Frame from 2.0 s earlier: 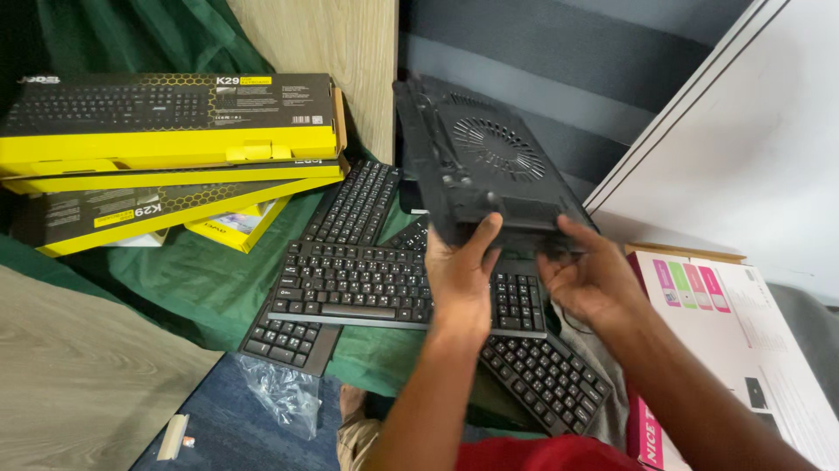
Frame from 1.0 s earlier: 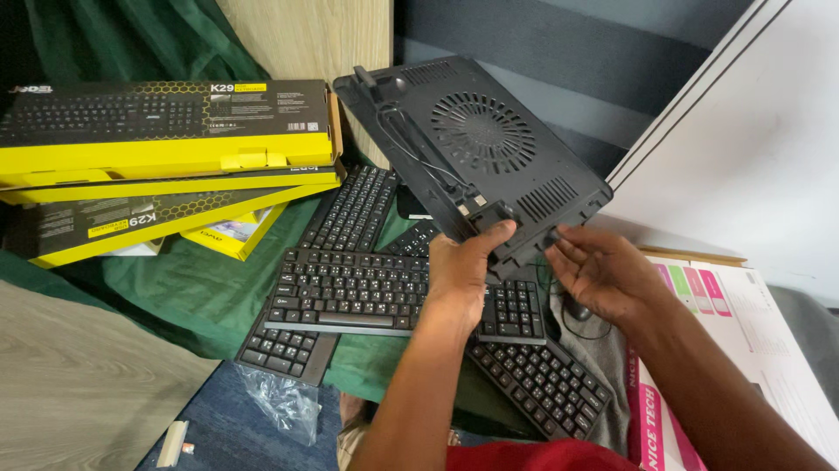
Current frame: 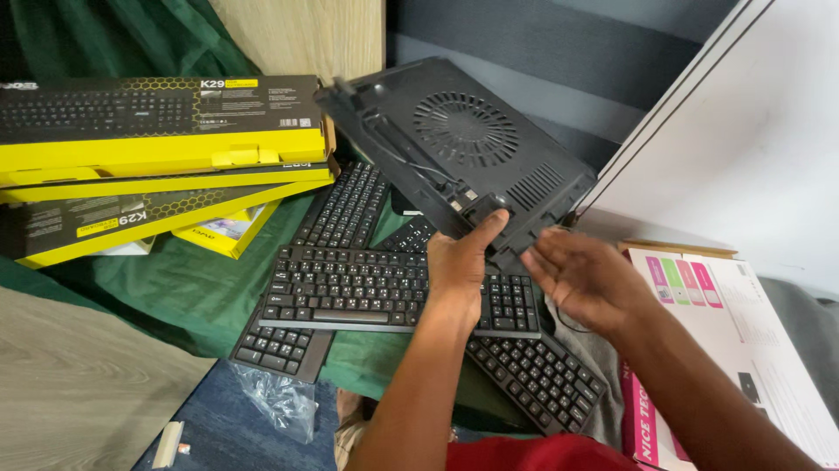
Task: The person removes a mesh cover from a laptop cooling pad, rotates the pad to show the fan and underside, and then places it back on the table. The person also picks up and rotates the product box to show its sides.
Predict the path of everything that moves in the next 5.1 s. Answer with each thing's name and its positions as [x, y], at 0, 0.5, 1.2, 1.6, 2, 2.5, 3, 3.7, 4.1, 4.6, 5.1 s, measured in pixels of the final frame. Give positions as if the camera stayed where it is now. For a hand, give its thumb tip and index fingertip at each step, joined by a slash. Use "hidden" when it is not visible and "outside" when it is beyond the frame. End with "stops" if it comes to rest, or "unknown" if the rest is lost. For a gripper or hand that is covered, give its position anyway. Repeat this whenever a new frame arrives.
black laptop cooling pad: [461, 149] [453, 146] [458, 154] [455, 151] [478, 155] [490, 154] [496, 156] [525, 138] [527, 142] [534, 135] [536, 140]
left hand: [503, 214]/[497, 208] [505, 212]/[503, 209] [510, 219]/[507, 217] [511, 218]/[510, 217] [516, 215]/[517, 236] [470, 200]/[478, 194] [514, 232]/[500, 215] [517, 229]/[527, 229] [523, 231]/[521, 225] [518, 234]/[518, 227] [519, 238]/[523, 229]
right hand: [552, 235]/[551, 234] [529, 249]/[524, 249] [534, 250]/[531, 254] [542, 236]/[528, 244] [555, 219]/[544, 223] [567, 223]/[555, 217] [570, 217]/[560, 215] [570, 221]/[553, 226] [560, 220]/[549, 225] stops

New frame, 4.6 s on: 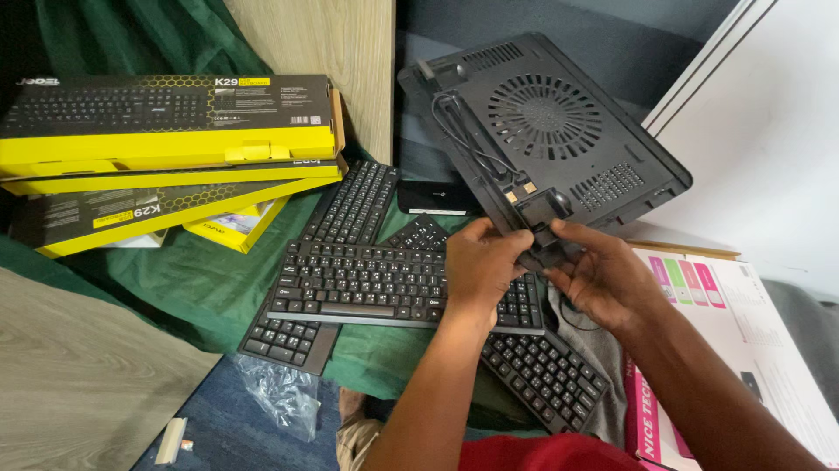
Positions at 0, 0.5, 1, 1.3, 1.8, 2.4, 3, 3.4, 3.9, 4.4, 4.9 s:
black laptop cooling pad: [541, 137] [543, 142] [545, 150] [551, 146] [547, 150] [547, 180] [547, 182] [580, 183] [569, 200] [589, 179] [592, 176]
left hand: [524, 235]/[524, 228] [526, 238]/[529, 230] [460, 168]/[466, 161] [511, 194]/[509, 185] [508, 197]/[513, 183] [417, 112]/[424, 137] [445, 184]/[449, 189] [476, 199]/[484, 205] [488, 208]/[488, 228] [497, 220]/[493, 220] [502, 222]/[498, 218]
right hand: [564, 228]/[555, 228] [569, 225]/[556, 231] [592, 245]/[574, 245] [599, 242]/[580, 240] [597, 246]/[574, 243] [627, 286]/[595, 278] [669, 277]/[572, 265] [542, 217]/[529, 225] [549, 228]/[542, 233] [554, 217]/[546, 219] [562, 218]/[553, 217]

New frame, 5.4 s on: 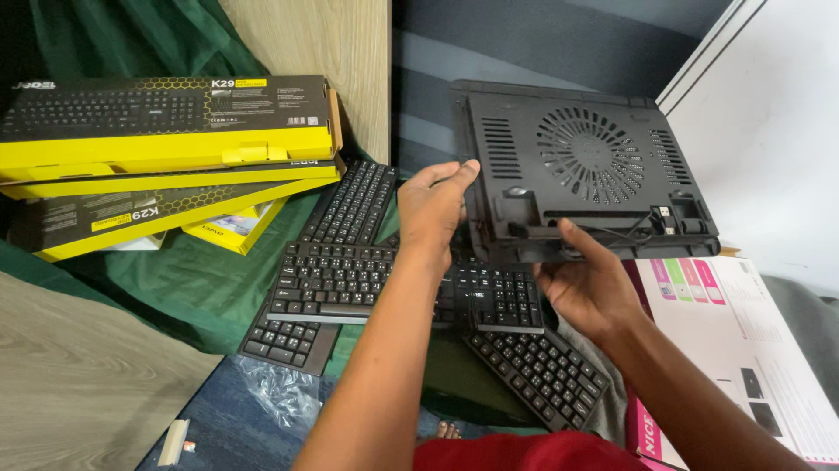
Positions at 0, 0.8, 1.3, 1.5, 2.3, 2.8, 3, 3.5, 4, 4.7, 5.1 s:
black laptop cooling pad: [585, 167] [577, 177] [579, 177] [572, 186] [565, 195] [576, 197] [561, 207] [553, 216] [549, 238] [552, 231] [549, 239]
left hand: [474, 164]/[467, 167] [460, 203]/[459, 205] [461, 197]/[467, 195] [440, 166]/[446, 169] [431, 181]/[434, 182] [438, 159]/[447, 177] [456, 156]/[454, 164] [461, 203]/[463, 205] [470, 192]/[471, 195] [468, 164]/[463, 176] [463, 163]/[455, 175]
right hand: [567, 225]/[550, 227] [564, 251]/[552, 236] [580, 248]/[562, 232] [581, 255]/[559, 244] [581, 268]/[559, 251] [603, 275]/[571, 257] [602, 293]/[577, 270] [615, 294]/[586, 275] [629, 277]/[598, 277] [640, 275]/[606, 266] [643, 279]/[627, 283]

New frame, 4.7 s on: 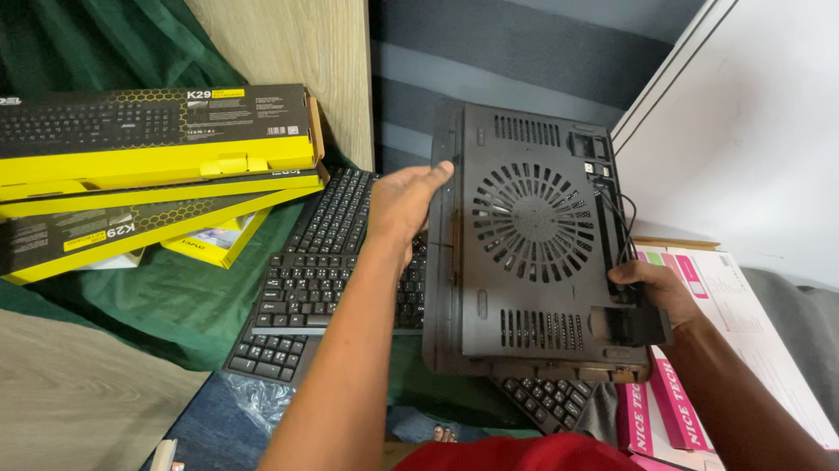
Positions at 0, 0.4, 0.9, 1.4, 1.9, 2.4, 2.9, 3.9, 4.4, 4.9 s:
black laptop cooling pad: [534, 234] [531, 242] [526, 257] [516, 262] [512, 265] [509, 271] [508, 276] [534, 256] [494, 239] [481, 225]
left hand: [448, 171]/[444, 182] [443, 170]/[436, 182] [434, 140]/[434, 157] [431, 131]/[428, 137] [425, 139]/[423, 145] [486, 138]/[478, 140] [481, 143]/[472, 143] [473, 263]/[466, 259] [440, 240]/[439, 244] [425, 223]/[418, 230]
right hand: [620, 274]/[588, 266] [623, 279]/[608, 282] [613, 286]/[610, 287] [605, 292]/[583, 275] [602, 297]/[580, 278] [602, 303]/[579, 280] [598, 304]/[576, 289] [607, 284]/[590, 285] [572, 272]/[569, 256] [550, 262]/[561, 266]

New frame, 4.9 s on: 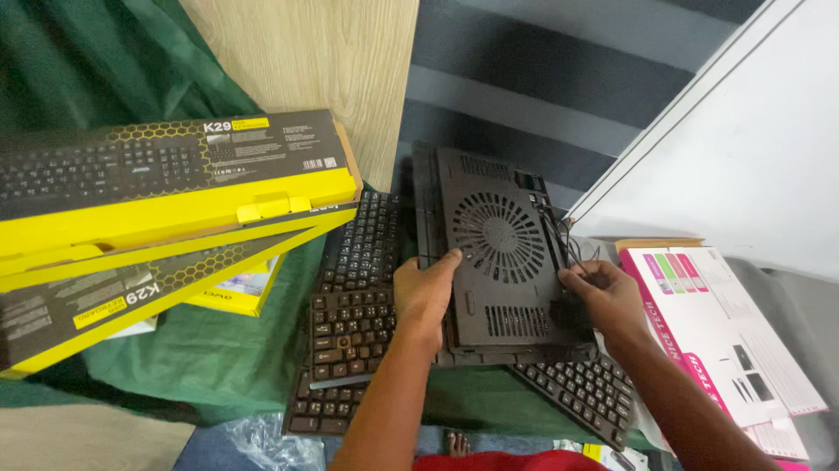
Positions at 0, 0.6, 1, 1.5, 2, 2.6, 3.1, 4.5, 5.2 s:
black laptop cooling pad: [499, 246] [496, 243] [501, 243] [493, 238] [505, 239] [520, 246] [496, 252] [432, 245] [431, 241]
left hand: [457, 254]/[438, 258] [443, 251]/[437, 254] [447, 244]/[444, 248] [440, 241]/[440, 246] [458, 245]/[465, 244] [518, 259]/[513, 257] [490, 242]/[490, 245] [402, 285]/[383, 272] [398, 269]/[383, 260]
right hand: [565, 274]/[571, 276] [593, 255]/[586, 250] [563, 255]/[563, 267] [562, 280]/[561, 260] [588, 269]/[586, 268] [597, 282]/[591, 273] [564, 350]/[556, 260] [533, 286]/[522, 282] [529, 284]/[515, 293]

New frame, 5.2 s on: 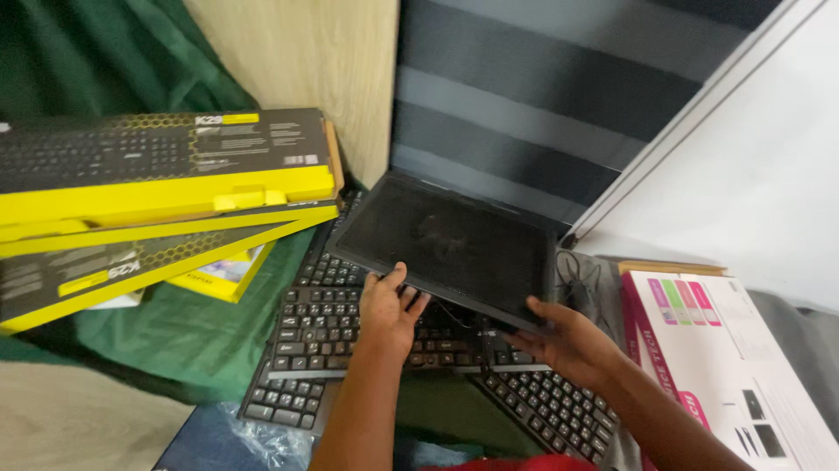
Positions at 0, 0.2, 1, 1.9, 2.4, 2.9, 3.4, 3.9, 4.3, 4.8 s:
black laptop cooling pad: [446, 245] [485, 250] [572, 300] [565, 295] [573, 302] stops
pink and white Nice Tech box: [724, 370] [724, 370] [724, 370] [724, 370] [724, 370] [724, 370] [742, 354] [753, 354] [813, 339] [656, 270]
left hand: [401, 265]/[391, 257] [433, 258]/[429, 257] [532, 315]/[519, 308] [525, 308]/[522, 304] [530, 304]/[515, 291] [567, 307]/[554, 294] [589, 305]/[582, 300] [593, 305]/[591, 303] [590, 310]/[589, 308] [616, 315]/[594, 293]
right hand: [531, 297]/[519, 305] [562, 313]/[551, 316] [594, 361]/[575, 360] [576, 360]/[567, 363] [626, 377]/[613, 392] [711, 409]/[729, 423] [720, 414]/[725, 456] [725, 419]/[709, 441] [792, 421]/[770, 418] [664, 378]/[633, 374]

